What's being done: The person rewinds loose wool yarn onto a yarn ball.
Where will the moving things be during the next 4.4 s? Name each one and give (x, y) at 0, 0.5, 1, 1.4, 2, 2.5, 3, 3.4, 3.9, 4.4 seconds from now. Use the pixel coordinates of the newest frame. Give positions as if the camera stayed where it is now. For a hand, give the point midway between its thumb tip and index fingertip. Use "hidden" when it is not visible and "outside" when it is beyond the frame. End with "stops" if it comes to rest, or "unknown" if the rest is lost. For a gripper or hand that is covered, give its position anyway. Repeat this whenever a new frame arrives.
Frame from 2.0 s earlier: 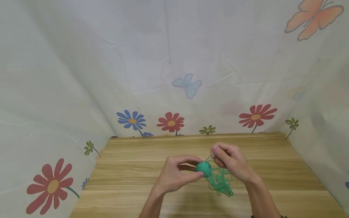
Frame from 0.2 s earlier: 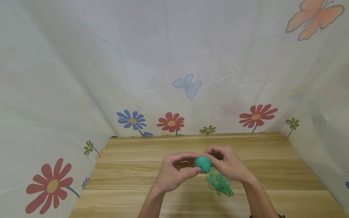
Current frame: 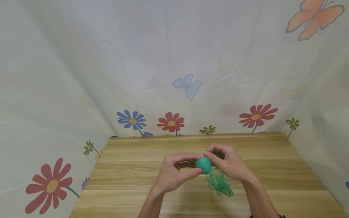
green yarn ball: (203, 165) (201, 163) (195, 155) (194, 153) (198, 158) (202, 167) (202, 170) (197, 161) (193, 155) (199, 163)
loose green yarn: (220, 182) (220, 182) (220, 185) (220, 188) (220, 191) (219, 184) (219, 180) (220, 191) stops
left hand: (202, 163) (202, 161) (196, 153) (194, 152) (196, 157) (200, 164) (202, 167) (198, 159) (193, 153) (197, 160)
right hand: (206, 155) (210, 155) (203, 165) (201, 171) (200, 174) (205, 158) (208, 156) (205, 163) (203, 179) (203, 172)

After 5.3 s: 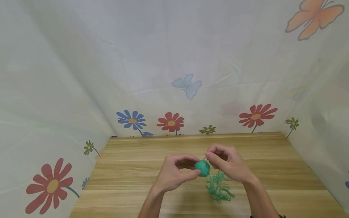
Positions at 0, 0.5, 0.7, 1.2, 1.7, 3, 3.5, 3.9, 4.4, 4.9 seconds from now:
green yarn ball: (202, 168) (197, 159) (196, 156) (197, 158) (200, 160) (204, 165) (202, 162) (198, 156) (196, 152) (200, 164)
loose green yarn: (219, 188) (219, 190) (219, 191) (220, 192) (220, 190) (220, 188) (220, 188) (222, 190) (218, 195) (217, 189)
left hand: (202, 164) (197, 156) (196, 154) (195, 155) (198, 155) (205, 163) (203, 160) (199, 154) (195, 151) (198, 160)
right hand: (210, 156) (206, 165) (204, 171) (201, 174) (202, 166) (206, 155) (208, 154) (205, 160) (201, 169) (205, 166)

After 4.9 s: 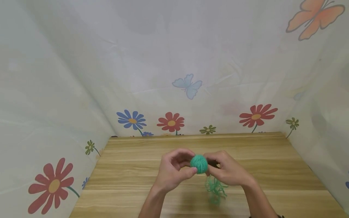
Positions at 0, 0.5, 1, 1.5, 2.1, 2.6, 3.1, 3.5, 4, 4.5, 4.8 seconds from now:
green yarn ball: (199, 164) (203, 170) (199, 163) (196, 156) (195, 156) (200, 167) (203, 169) (198, 161) (194, 154) (197, 161) (199, 168)
loose green yarn: (216, 190) (218, 183) (218, 181) (217, 187) (216, 196) (217, 195) (218, 190) (218, 191) (216, 194) stops
left hand: (198, 161) (201, 166) (199, 161) (195, 154) (194, 155) (198, 163) (202, 166) (198, 159) (193, 152) (194, 158) (197, 164)
right hand: (204, 166) (207, 157) (208, 157) (204, 166) (201, 172) (204, 162) (209, 156) (208, 159) (202, 170) (201, 172) (204, 165)

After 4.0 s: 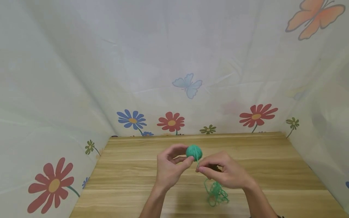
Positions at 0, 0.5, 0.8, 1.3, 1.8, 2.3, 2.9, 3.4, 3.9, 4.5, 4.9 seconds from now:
green yarn ball: (194, 153) (198, 160) (200, 167) (204, 172) (199, 162) (194, 154) (199, 161) (201, 168) (203, 170) (200, 159) (200, 158)
loose green yarn: (217, 193) (217, 195) (217, 193) (217, 185) (219, 183) (217, 186) (217, 187) (219, 181) (221, 176) (220, 192) (221, 193)
left hand: (193, 152) (195, 157) (197, 163) (202, 168) (199, 160) (193, 152) (195, 156) (199, 162) (202, 164) (200, 157) (202, 157)
right hand: (202, 170) (202, 171) (204, 165) (207, 158) (206, 162) (203, 170) (203, 170) (205, 160) (210, 155) (208, 155) (207, 155)

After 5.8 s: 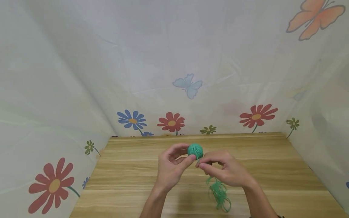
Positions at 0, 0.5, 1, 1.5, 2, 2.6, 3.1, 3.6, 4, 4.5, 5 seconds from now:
green yarn ball: (195, 151) (201, 161) (201, 164) (203, 166) (196, 157) (196, 155) (199, 161) (202, 165) (201, 165) (196, 155) (194, 151)
left hand: (194, 151) (198, 158) (198, 161) (202, 163) (196, 154) (194, 153) (197, 158) (200, 162) (201, 163) (196, 153) (193, 150)
right hand: (202, 165) (205, 165) (204, 160) (208, 155) (204, 164) (200, 172) (205, 164) (206, 155) (211, 153) (206, 159) (202, 170)

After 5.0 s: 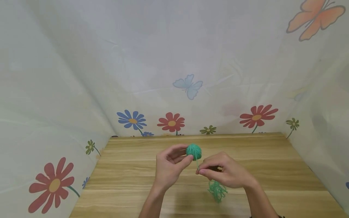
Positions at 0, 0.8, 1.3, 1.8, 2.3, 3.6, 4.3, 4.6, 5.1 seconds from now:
green yarn ball: (194, 152) (202, 168) (202, 167) (197, 159) (192, 153) (203, 169) (195, 155) (195, 153) (196, 157)
left hand: (193, 151) (199, 164) (201, 165) (197, 157) (192, 151) (201, 165) (195, 153) (192, 152) (194, 155)
right hand: (201, 171) (204, 162) (208, 155) (205, 161) (202, 175) (206, 158) (203, 166) (201, 169) (203, 170)

